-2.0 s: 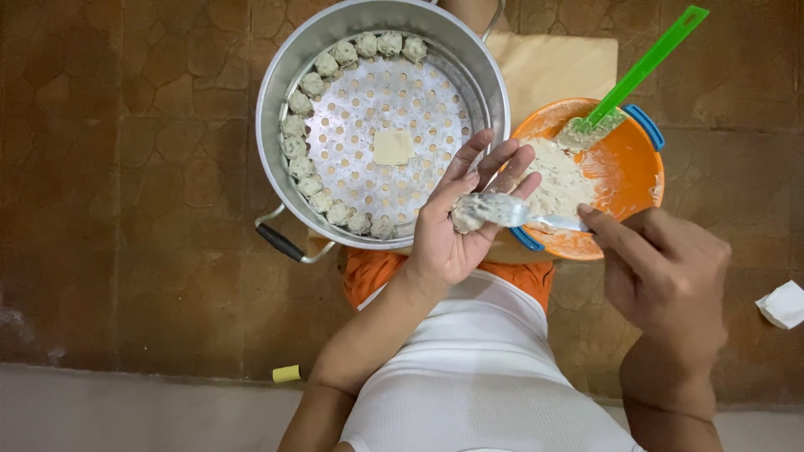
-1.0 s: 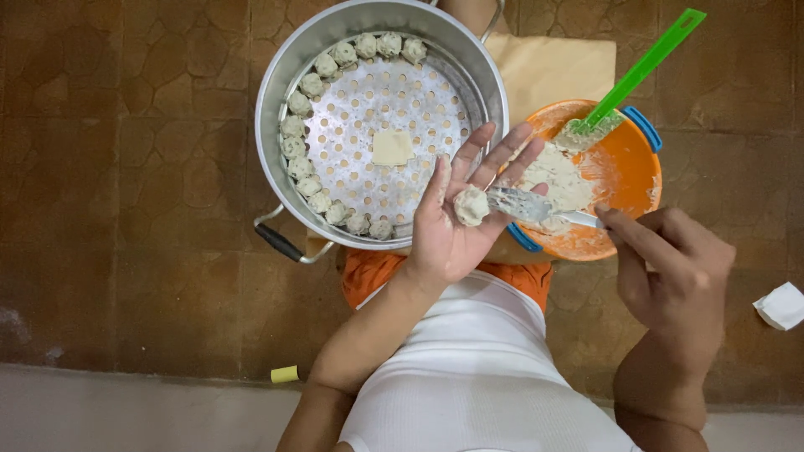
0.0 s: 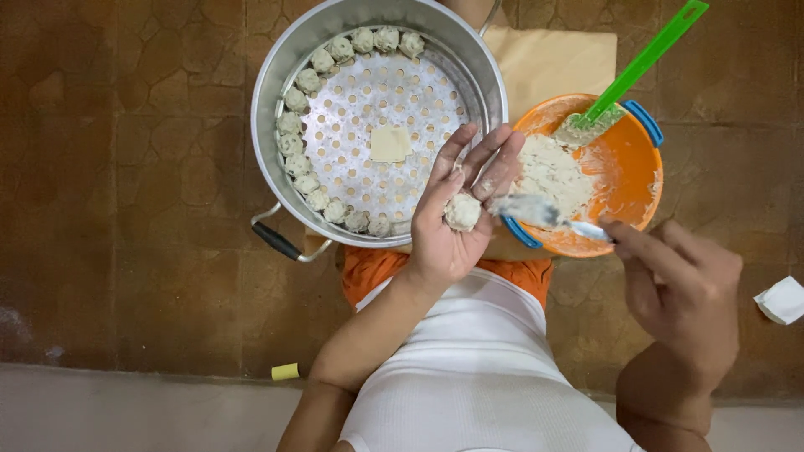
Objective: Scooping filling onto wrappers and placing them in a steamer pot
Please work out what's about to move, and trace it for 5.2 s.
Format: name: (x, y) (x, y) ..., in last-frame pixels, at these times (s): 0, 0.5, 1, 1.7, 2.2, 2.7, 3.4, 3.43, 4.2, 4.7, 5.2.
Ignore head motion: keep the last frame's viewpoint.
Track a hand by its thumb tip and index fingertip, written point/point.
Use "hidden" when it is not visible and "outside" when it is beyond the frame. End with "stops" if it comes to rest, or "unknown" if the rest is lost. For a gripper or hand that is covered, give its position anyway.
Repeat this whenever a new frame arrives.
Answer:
metal fork: (580, 227) (568, 220) (555, 235) (581, 234) (563, 225) (565, 229) (573, 235) (575, 234) (576, 230) (650, 210) (626, 207)
round filled dumpling: (462, 211) (465, 204) (460, 200) (463, 210) (462, 209) (460, 211) (468, 213) (470, 213) (462, 209) (465, 204) (429, 211)
left hand: (463, 173)/(475, 134) (465, 160)/(488, 129) (459, 163)/(471, 133) (465, 167)/(479, 126) (452, 166)/(473, 123) (467, 168)/(481, 130) (417, 156)/(492, 123) (417, 155)/(496, 124) (424, 153)/(479, 125) (419, 148)/(480, 125) (386, 161)/(443, 134)
right hand: (632, 234)/(607, 223) (620, 222)/(599, 213) (600, 236)/(578, 227) (626, 234)/(611, 223) (610, 230)/(591, 220) (610, 232)/(595, 223) (619, 231)/(605, 227) (622, 229)/(607, 227) (624, 232)/(615, 222) (691, 220)/(684, 207) (650, 214)/(654, 201)

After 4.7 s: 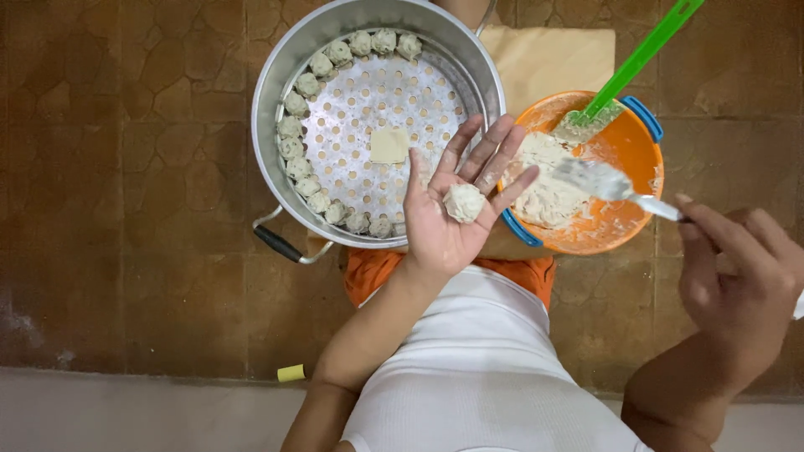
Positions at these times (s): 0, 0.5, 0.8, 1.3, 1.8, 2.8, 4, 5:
metal fork: (651, 205) (628, 202) stops
round filled dumpling: (464, 202) (429, 210) (424, 206) (430, 210) (436, 184) (405, 222) stops
left hand: (416, 148)/(477, 123) (384, 161)/(441, 133) (375, 161)/(435, 131) (366, 170)/(435, 136) (325, 163)/(355, 131) (246, 194)/(254, 162) (254, 183)/(264, 157) (258, 185)/(269, 157)
right hand: (692, 213)/(684, 201) (652, 209)/(656, 195) (622, 198)/(651, 160) (415, 242)/(421, 182) (425, 202)/(411, 146) (406, 219)/(369, 210) (400, 162)/(383, 138) (399, 160)/(376, 135)

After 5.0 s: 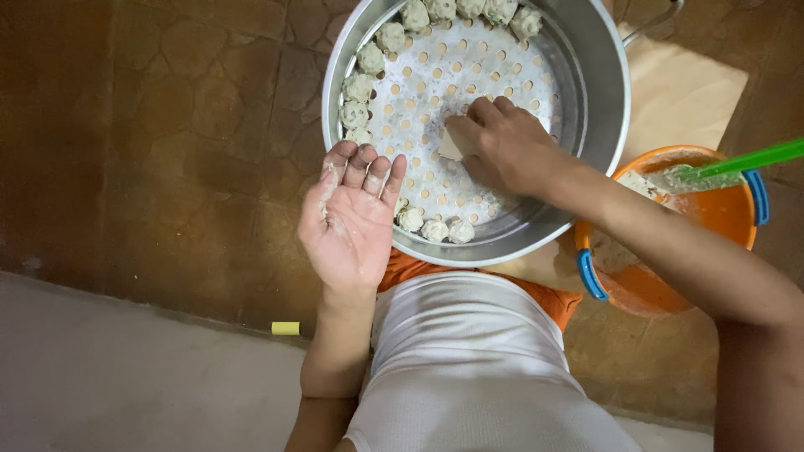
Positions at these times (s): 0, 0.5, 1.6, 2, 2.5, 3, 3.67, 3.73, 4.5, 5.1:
metal fork: (719, 293) (719, 293) (719, 293) (719, 293) (696, 282) (687, 268) (683, 222) (684, 222) (688, 213) (644, 224)
square dumpling wrapper: (455, 139) (458, 137) (639, 237) (594, 232) (591, 233) (579, 221) (572, 216) (574, 214) (574, 211) (569, 207)
left hand: (328, 178)/(347, 146) (328, 178)/(347, 146) (650, 224)/(678, 189) (601, 218)/(628, 206) (597, 216)/(619, 208) (583, 204)/(602, 192) (576, 200)/(594, 186) (576, 199)/(594, 186) (579, 200)/(590, 182) (572, 195)/(589, 176)
right hand: (471, 159)/(452, 122) (468, 145)/(467, 134) (658, 335)/(658, 303) (757, 313)/(772, 287) (700, 296)/(716, 277) (696, 273)/(703, 286) (698, 246)/(694, 240) (699, 236)/(695, 233) (704, 232)/(705, 229) (650, 245)/(647, 239)

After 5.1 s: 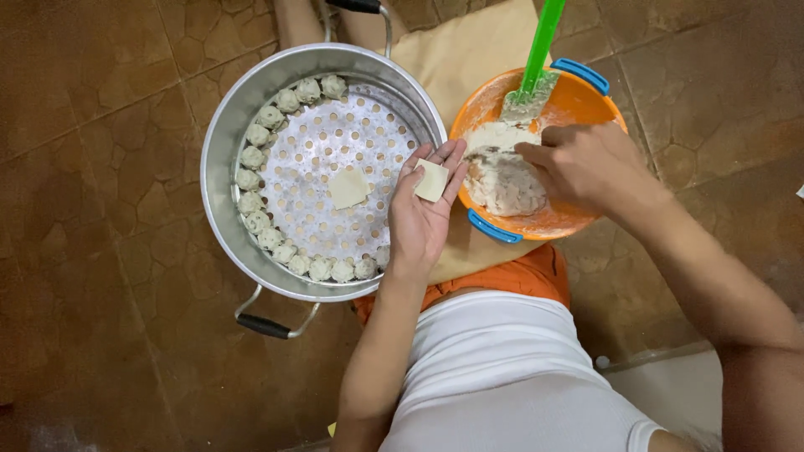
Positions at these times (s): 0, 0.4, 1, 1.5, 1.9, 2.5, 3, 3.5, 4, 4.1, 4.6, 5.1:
metal fork: (513, 152) (528, 166) (545, 162) (536, 119) (518, 127) (553, 150) (531, 163) (541, 158) (546, 155) (546, 152) (560, 141) (562, 159)
right hand: (536, 164)/(534, 160) (571, 170)/(541, 160) (583, 164)/(583, 169) (576, 120)/(564, 125) (551, 135)/(551, 139) (604, 152)/(584, 153) (544, 169)/(563, 168) (567, 165)/(558, 156) (573, 158)/(566, 149) (573, 153)/(562, 145) (575, 146)/(571, 137) (578, 151)/(608, 162)

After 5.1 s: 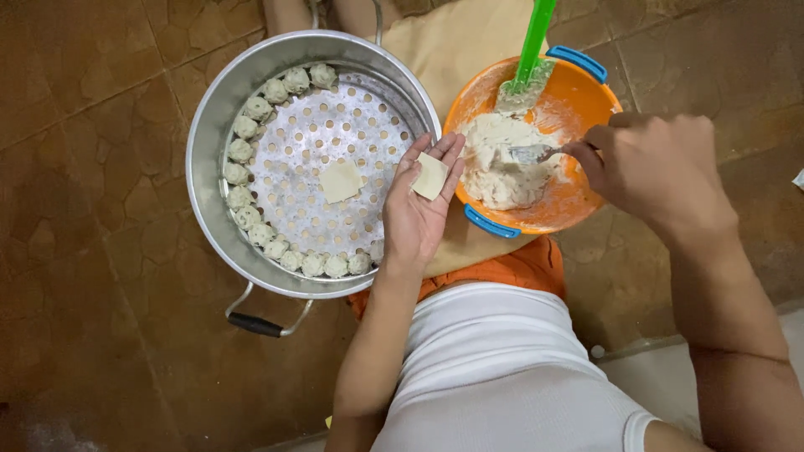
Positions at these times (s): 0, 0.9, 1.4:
metal fork: (558, 151) (524, 150) (541, 142)
right hand: (574, 143)/(604, 154) (537, 160)/(540, 152) (548, 147)/(563, 149)

